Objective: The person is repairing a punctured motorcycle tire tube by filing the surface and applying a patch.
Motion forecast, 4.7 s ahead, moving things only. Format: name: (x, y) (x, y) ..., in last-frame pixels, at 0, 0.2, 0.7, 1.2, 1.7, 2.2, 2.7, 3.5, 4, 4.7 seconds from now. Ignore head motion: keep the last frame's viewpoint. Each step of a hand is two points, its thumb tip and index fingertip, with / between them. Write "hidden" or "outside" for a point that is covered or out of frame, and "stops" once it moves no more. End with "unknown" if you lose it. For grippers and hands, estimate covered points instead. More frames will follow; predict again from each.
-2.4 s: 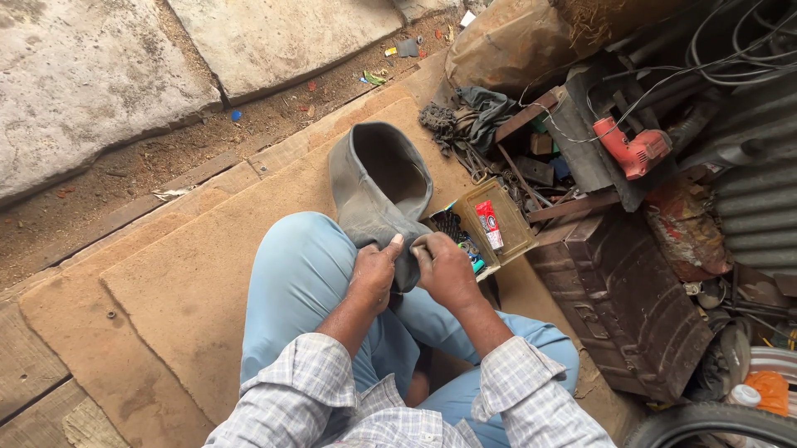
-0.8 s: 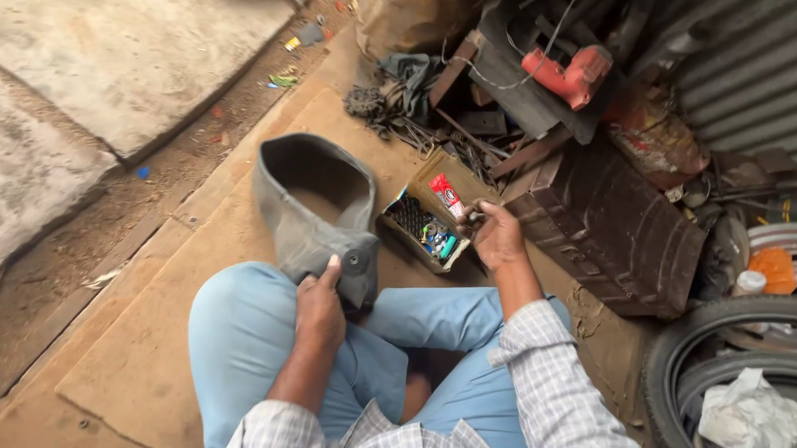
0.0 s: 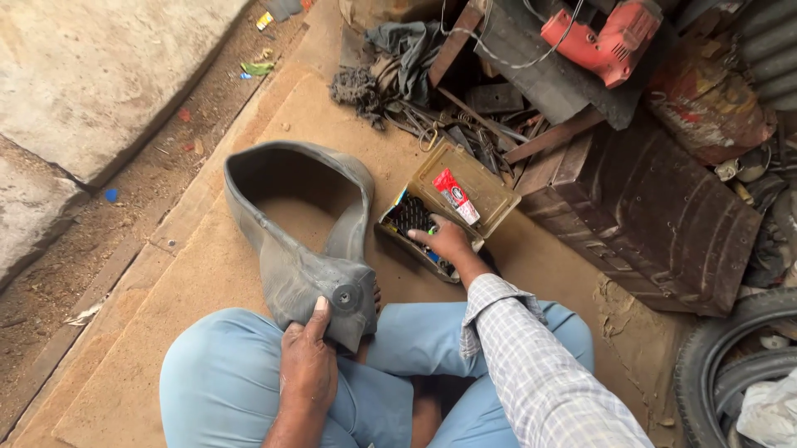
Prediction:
grey rubber inner tube: (305, 249) (305, 248) (305, 243) (305, 243) (302, 251) (303, 253) (304, 249) (297, 256) (291, 276) (283, 274)
black and silver patterned patch sheet: (407, 217) (409, 220) (452, 183) stops
small brass valve piece: hidden hidden hidden hidden (436, 228) hidden hidden (451, 249) (394, 298) (336, 328)
right hand: (413, 236)/(435, 214) (420, 224)/(430, 216) (452, 212)/(452, 206) (410, 228)/(412, 221) (440, 233)/(438, 224) (442, 236)/(438, 231) (427, 234)/(429, 229) (459, 252)/(453, 237) (398, 303)/(394, 295) (336, 336)/(335, 324)

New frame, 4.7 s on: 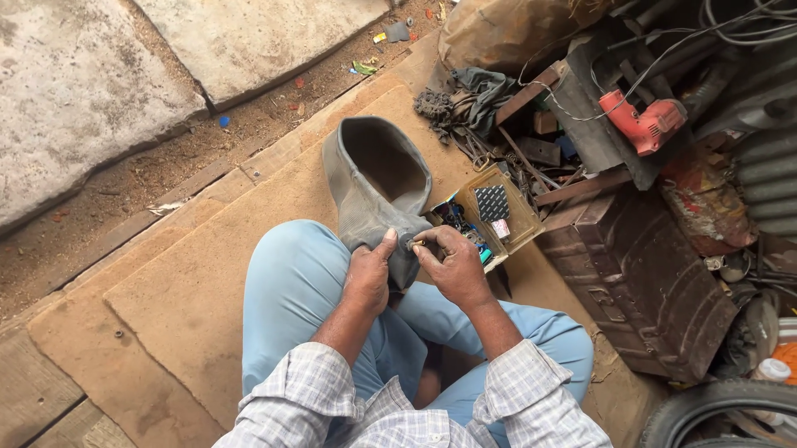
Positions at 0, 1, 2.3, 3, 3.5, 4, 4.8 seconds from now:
grey rubber inner tube: (375, 202) (369, 204) (372, 206) (375, 210) (385, 209) (392, 204) (393, 204)
left hand: (390, 230)/(399, 241) (391, 232)/(393, 244) (391, 236)/(393, 247) (394, 235)/(394, 245) (403, 240)/(402, 242) (391, 228)/(401, 231) (392, 226)/(399, 225)
right hand: (417, 248)/(418, 239) (412, 252)/(413, 242) (411, 255)/(410, 247) (410, 246)/(413, 243) (438, 249)/(435, 235) (490, 221)/(485, 219) (431, 235)/(429, 237)

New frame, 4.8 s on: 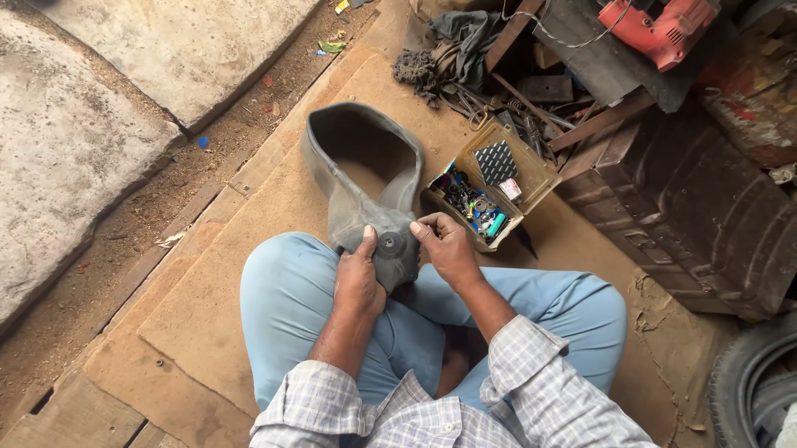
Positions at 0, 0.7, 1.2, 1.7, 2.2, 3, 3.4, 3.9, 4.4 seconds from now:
grey rubber inner tube: (366, 202) (360, 202) (360, 176) (376, 192) (376, 191) (371, 199) (368, 201) (362, 201) (359, 206)
small metal valve stem: hidden hidden hidden hidden hidden (452, 237) (442, 246) (406, 246) (400, 251)
left hand: (367, 227)/(378, 222) (359, 231)/(370, 222) (336, 195)/(342, 183) (370, 228)/(372, 225) (378, 229)/(385, 226) (380, 233)/(383, 230) (380, 234)/(384, 232) (385, 235)/(388, 253) (386, 244)/(385, 265)
right hand: (414, 225)/(416, 226) (410, 229)/(412, 225) (516, 208)/(512, 196) (500, 198)/(495, 199) (492, 211)/(488, 202) (467, 234)/(463, 232) (443, 250)/(439, 240) (410, 246)/(413, 244) (401, 252)/(415, 249)

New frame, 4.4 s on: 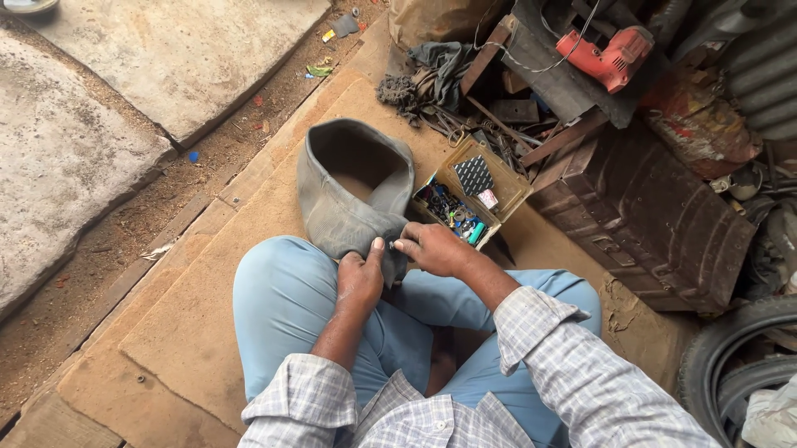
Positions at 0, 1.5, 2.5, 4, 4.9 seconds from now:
grey rubber inner tube: (355, 204) (357, 207) (350, 213) (347, 171) (362, 190)
left hand: (380, 239)/(379, 261) (376, 260)/(371, 279) (320, 217)/(333, 229) (294, 180)/(294, 174) (352, 210)/(323, 231)
right hand: (395, 245)/(407, 244) (383, 249)/(392, 252) (394, 219)/(389, 229) (374, 249)/(379, 243) (391, 272)/(397, 274)

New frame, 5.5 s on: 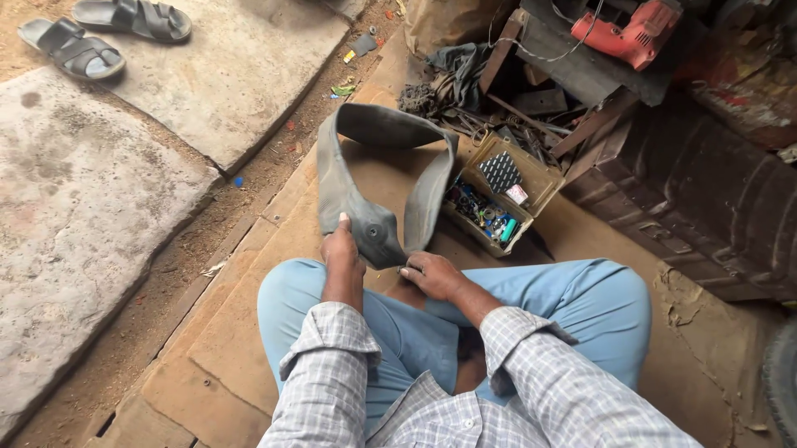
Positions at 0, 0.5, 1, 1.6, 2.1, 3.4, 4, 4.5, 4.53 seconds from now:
grey rubber inner tube: (380, 189) (384, 190) (386, 203) (385, 206) (385, 207) (381, 213) (390, 210) (392, 217) (393, 218)
small metal valve stem: hidden (402, 232) (393, 243) (390, 245) (394, 245) (398, 251) (402, 251) stops
left hand: (344, 215)/(347, 222) (370, 212)/(372, 221) (359, 216)/(369, 227) (377, 224)/(376, 224) (366, 219)/(364, 218) (390, 239)/(370, 245) (384, 238)/(386, 236) (384, 245)/(386, 240) (385, 244)/(387, 240)
right hand: (404, 273)/(411, 273) (406, 233)/(411, 238) (394, 246)/(400, 246) (386, 246)/(390, 247) (400, 249)/(404, 250) (416, 258)/(414, 251) (413, 270)/(411, 258) (433, 276)/(422, 256) (436, 275)/(424, 252)

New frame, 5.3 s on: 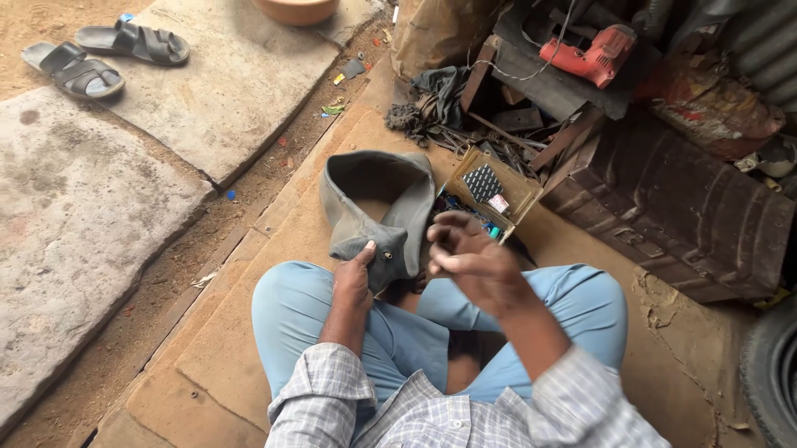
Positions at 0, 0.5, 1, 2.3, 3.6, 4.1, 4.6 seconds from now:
right hand: (452, 263)/(443, 219) (500, 249)/(501, 214) (389, 264)/(393, 250) (407, 257)/(406, 248) (387, 256)/(393, 253) (389, 251)/(390, 270) (387, 266)/(385, 281)

